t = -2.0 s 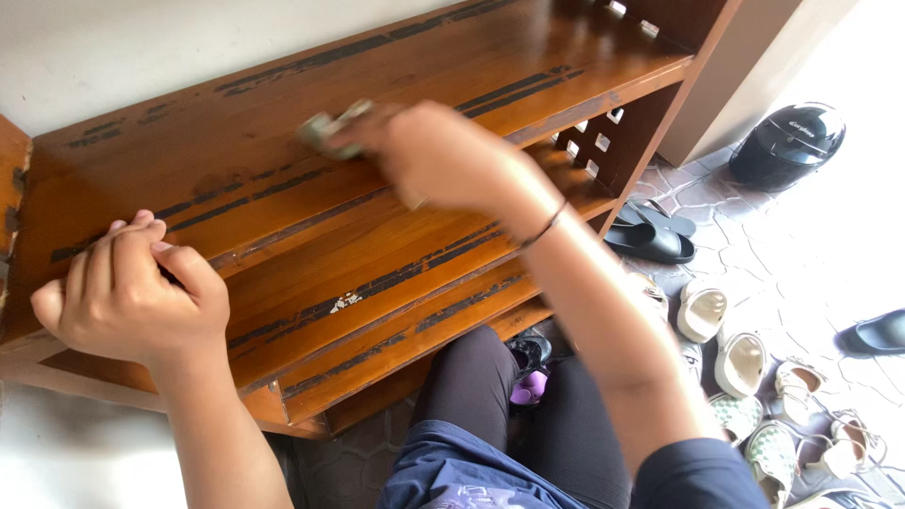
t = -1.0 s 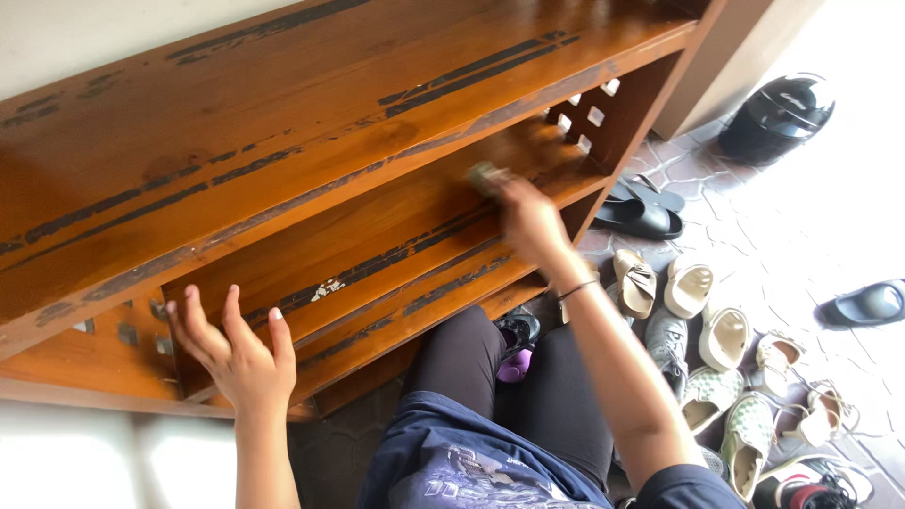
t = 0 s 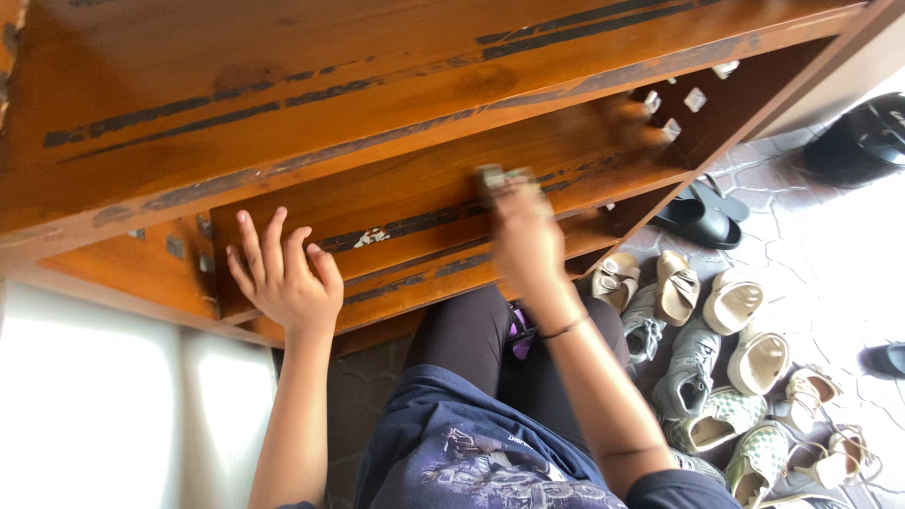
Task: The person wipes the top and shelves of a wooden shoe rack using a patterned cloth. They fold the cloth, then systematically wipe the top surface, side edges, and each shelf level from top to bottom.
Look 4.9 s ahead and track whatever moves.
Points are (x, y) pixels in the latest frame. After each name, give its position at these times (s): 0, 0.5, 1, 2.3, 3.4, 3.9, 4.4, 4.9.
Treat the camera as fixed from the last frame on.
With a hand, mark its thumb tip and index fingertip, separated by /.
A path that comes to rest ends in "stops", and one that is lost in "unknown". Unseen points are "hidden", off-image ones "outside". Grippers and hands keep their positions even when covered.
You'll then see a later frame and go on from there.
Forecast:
green patterned cloth: (502, 184) (472, 194) (489, 178) (237, 225) (556, 144) (351, 193) (358, 187) (364, 182)
left hand: (305, 247)/(305, 237) (304, 250)/(309, 242) (301, 261)/(303, 247) (282, 283)/(249, 272) (286, 261)/(289, 259) (293, 259)/(294, 257) (302, 259)/(304, 260) (303, 254)/(299, 250)
right hand: (511, 233)/(503, 200) (493, 220)/(481, 197) (508, 227)/(498, 192) (274, 219)/(256, 215) (561, 178)/(543, 144) (385, 223)/(356, 199) (510, 105)/(516, 91) (329, 179)/(328, 168)

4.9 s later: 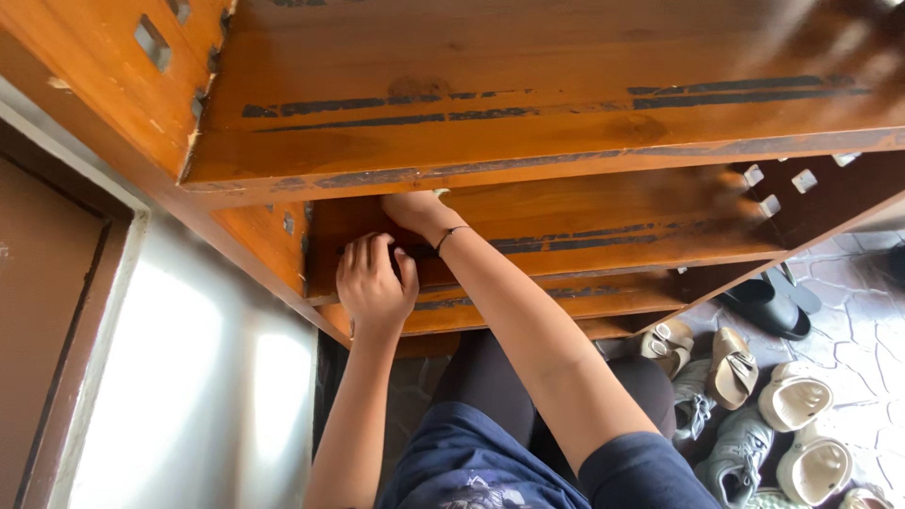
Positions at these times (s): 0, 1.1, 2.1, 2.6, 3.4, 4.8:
green patterned cloth: (440, 192) (594, 185) (528, 281) (632, 256) (589, 268) (487, 281)
left hand: (395, 248)/(391, 244) (409, 244)/(402, 223) (447, 274)/(412, 232) (447, 269)/(411, 229) (405, 325)/(363, 282) (404, 327)/(367, 274)
right hand: (410, 185)/(410, 175) (617, 215)/(600, 174) (546, 303)/(529, 281) (626, 276)/(628, 249) (586, 297)/(577, 267) (509, 307)/(494, 282)

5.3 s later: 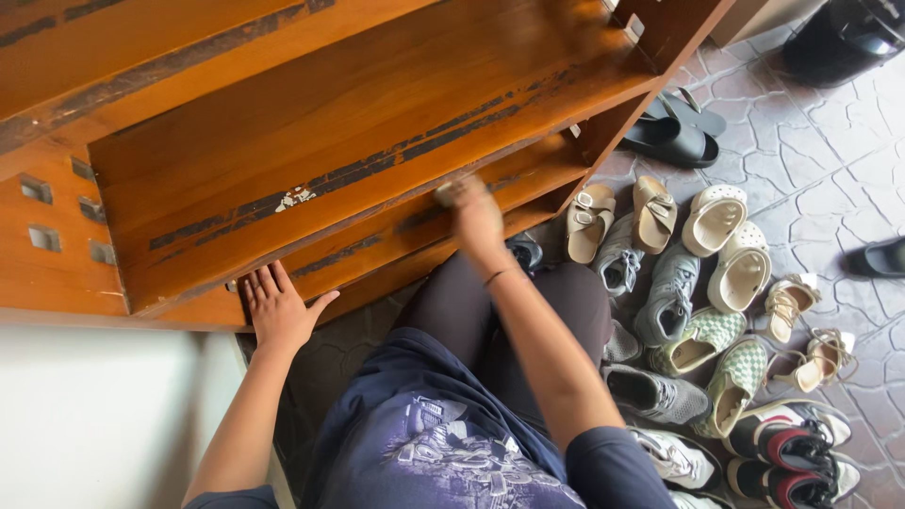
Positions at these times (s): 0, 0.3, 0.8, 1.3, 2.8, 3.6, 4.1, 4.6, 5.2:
green patterned cloth: (452, 191) (346, 258) hidden hidden hidden (405, 223) (452, 216) (547, 173) (545, 167)
left hand: (337, 292)/(269, 254) (337, 299)/(272, 265) (339, 309)/(273, 284) (341, 311)/(277, 285) (343, 316)/(267, 300) (337, 306)/(267, 287) (341, 304)/(268, 274) (342, 304)/(272, 273) (343, 295)/(280, 265)
right hand: (460, 212)/(452, 185) (375, 275)/(355, 254) (431, 188)/(427, 180) (414, 230)/(411, 223) (281, 275)/(277, 257) (434, 235)/(407, 220) (471, 231)/(455, 216) (546, 195)/(537, 172) (538, 161)/(536, 150)

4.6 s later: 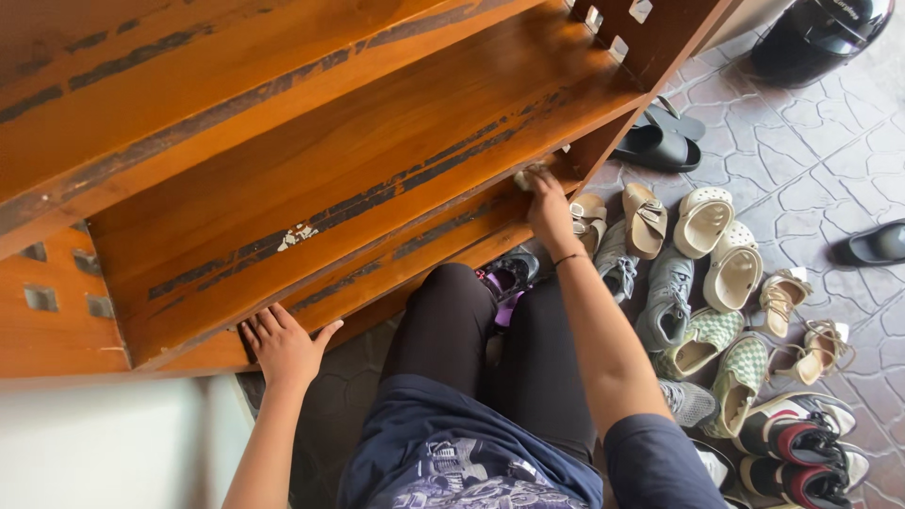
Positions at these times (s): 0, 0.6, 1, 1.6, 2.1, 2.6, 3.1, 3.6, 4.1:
green patterned cloth: (530, 177) (528, 171) (526, 167) (545, 204) (441, 267) (439, 275) (438, 283) (432, 288) (352, 327)
left hand: (338, 323)/(265, 298) (338, 314)/(272, 289) (335, 297)/(275, 266) (381, 317)/(378, 297) (390, 303)/(369, 280) (398, 297)/(358, 285) (408, 283)/(394, 276) (437, 291)/(426, 277) (347, 317)/(338, 317)
right hand: (531, 198)/(520, 176) (519, 165)/(517, 155) (548, 185)/(527, 159) (549, 224)/(547, 201) (456, 269)/(443, 259) (536, 216)/(533, 200) (451, 253)/(446, 240) (485, 246)/(488, 233) (478, 247)/(482, 229)

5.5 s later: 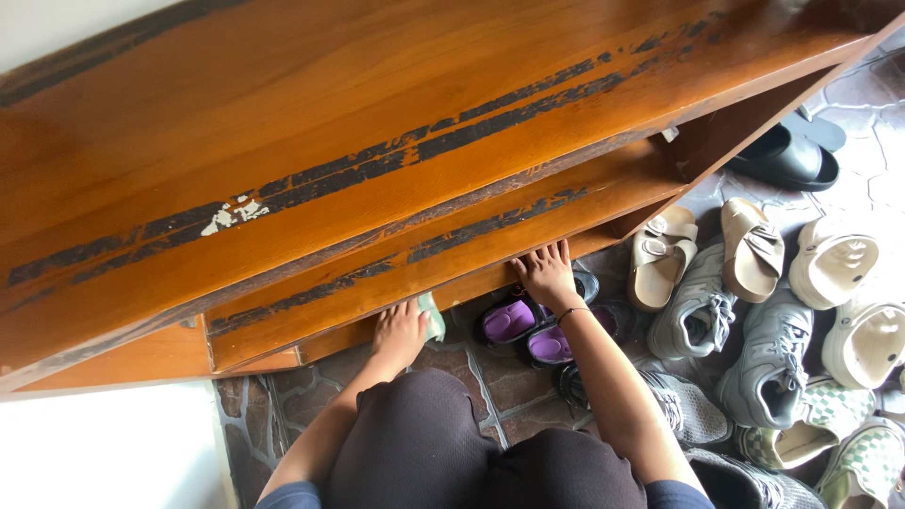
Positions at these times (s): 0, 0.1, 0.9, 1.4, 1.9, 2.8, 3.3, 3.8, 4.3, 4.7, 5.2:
green patterned cloth: (430, 318) (420, 319) (428, 304) (381, 311) (378, 285) hidden hidden hidden hidden hidden hidden
left hand: (427, 312)/(413, 290) (414, 313)/(403, 301) (439, 322)/(414, 281) (374, 323)/(377, 290) (364, 295)/(385, 264) unknown
right hand: (512, 260)/(526, 238) (510, 261)/(525, 235) (505, 263)/(521, 236) (493, 217)/(490, 191) (483, 231)/(486, 209) unknown

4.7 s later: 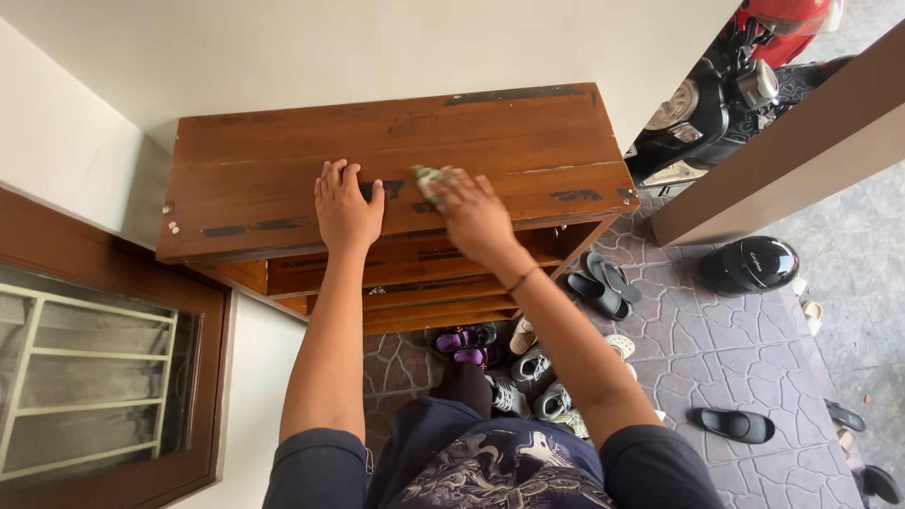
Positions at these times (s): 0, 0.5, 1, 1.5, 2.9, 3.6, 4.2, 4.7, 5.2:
green patterned cloth: (434, 184) (547, 163) (565, 187) (446, 188) (593, 157) (489, 187) (441, 174) (616, 146) (407, 191)
right hand: (450, 204)/(437, 177) (537, 189)/(544, 161) (563, 214)/(565, 190) (449, 214)/(447, 189) (582, 174)/(591, 153) (492, 212)/(495, 186) (453, 196)/(449, 173) (613, 168)/(607, 149) (428, 212)/(412, 193)

